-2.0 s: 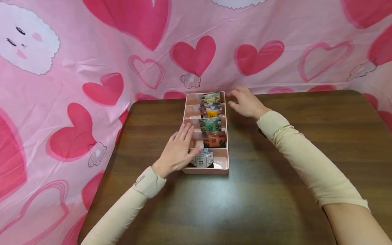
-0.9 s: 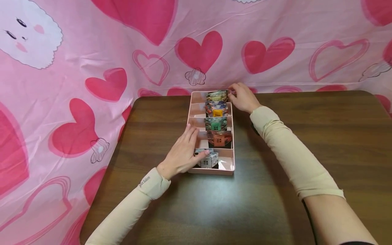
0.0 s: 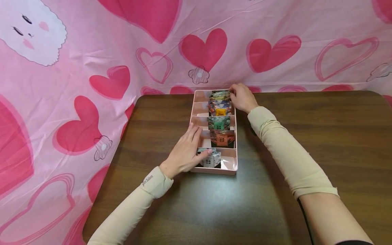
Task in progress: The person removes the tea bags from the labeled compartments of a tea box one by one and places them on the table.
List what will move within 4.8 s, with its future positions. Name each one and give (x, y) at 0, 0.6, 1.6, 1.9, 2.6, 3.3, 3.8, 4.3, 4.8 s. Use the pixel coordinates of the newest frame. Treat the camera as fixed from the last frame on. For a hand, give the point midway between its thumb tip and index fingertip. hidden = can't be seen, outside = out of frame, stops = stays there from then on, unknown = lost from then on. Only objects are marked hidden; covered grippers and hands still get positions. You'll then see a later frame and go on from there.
dark tea bag with pale green label: (221, 93) (221, 92) (221, 93) (222, 92) (223, 89) (227, 83) (232, 82) (240, 82) (247, 83)
right hand: (231, 91) (231, 93) (231, 91) (233, 88) (233, 80) (237, 75) (243, 73) (252, 73) (259, 76)

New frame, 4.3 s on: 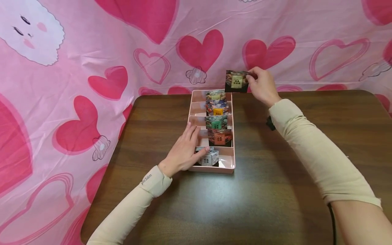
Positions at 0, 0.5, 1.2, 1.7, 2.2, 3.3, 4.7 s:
dark tea bag with pale green label: (236, 82) (243, 83) (247, 90) (247, 100) (245, 110) (242, 112) (239, 112)
right hand: (248, 73) (255, 76) (259, 83) (256, 92) (253, 101) stops

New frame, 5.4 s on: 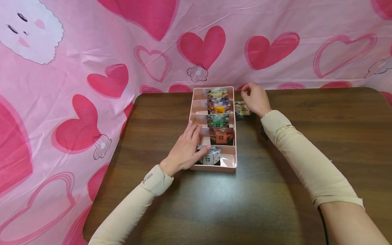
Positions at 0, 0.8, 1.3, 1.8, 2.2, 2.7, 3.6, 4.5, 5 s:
right hand: (244, 90) (227, 88) (226, 88) (226, 89) (226, 89) (227, 90) (227, 93) (227, 87) (227, 89)

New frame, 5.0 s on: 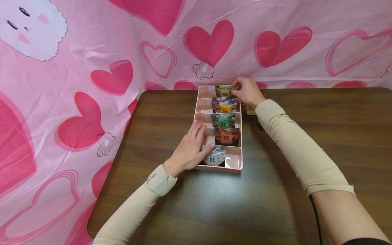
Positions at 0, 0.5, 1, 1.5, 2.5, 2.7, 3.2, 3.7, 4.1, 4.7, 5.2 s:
dark tea bag with pale green label: (225, 92) (225, 92) (225, 92) (225, 91) (226, 91) (226, 91) (226, 91) (225, 91) (225, 86) (228, 80) (232, 80)
right hand: (233, 88) (231, 89) (231, 89) (232, 89) (233, 88) (234, 87) (233, 88) (234, 86) (234, 80) (238, 73) (242, 72)

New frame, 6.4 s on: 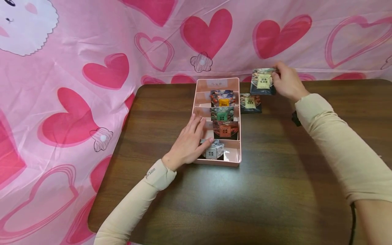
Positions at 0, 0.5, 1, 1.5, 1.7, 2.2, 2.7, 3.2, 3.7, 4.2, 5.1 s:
dark tea bag with pale green label: (263, 82) (276, 85) (279, 91) (280, 98) (279, 99) (280, 102) stops
right hand: (274, 67) (286, 71) (288, 78) (289, 86) (288, 87) (288, 90) (288, 91) (287, 90) (287, 93) (288, 94) (292, 91)

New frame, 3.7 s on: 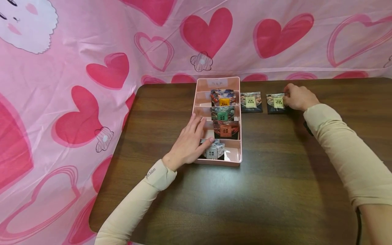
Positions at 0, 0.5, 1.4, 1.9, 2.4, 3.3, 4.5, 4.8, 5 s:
right hand: (288, 93) (288, 93) (293, 90) (287, 88) (265, 87) (233, 90) (227, 97) (229, 94) (231, 91)

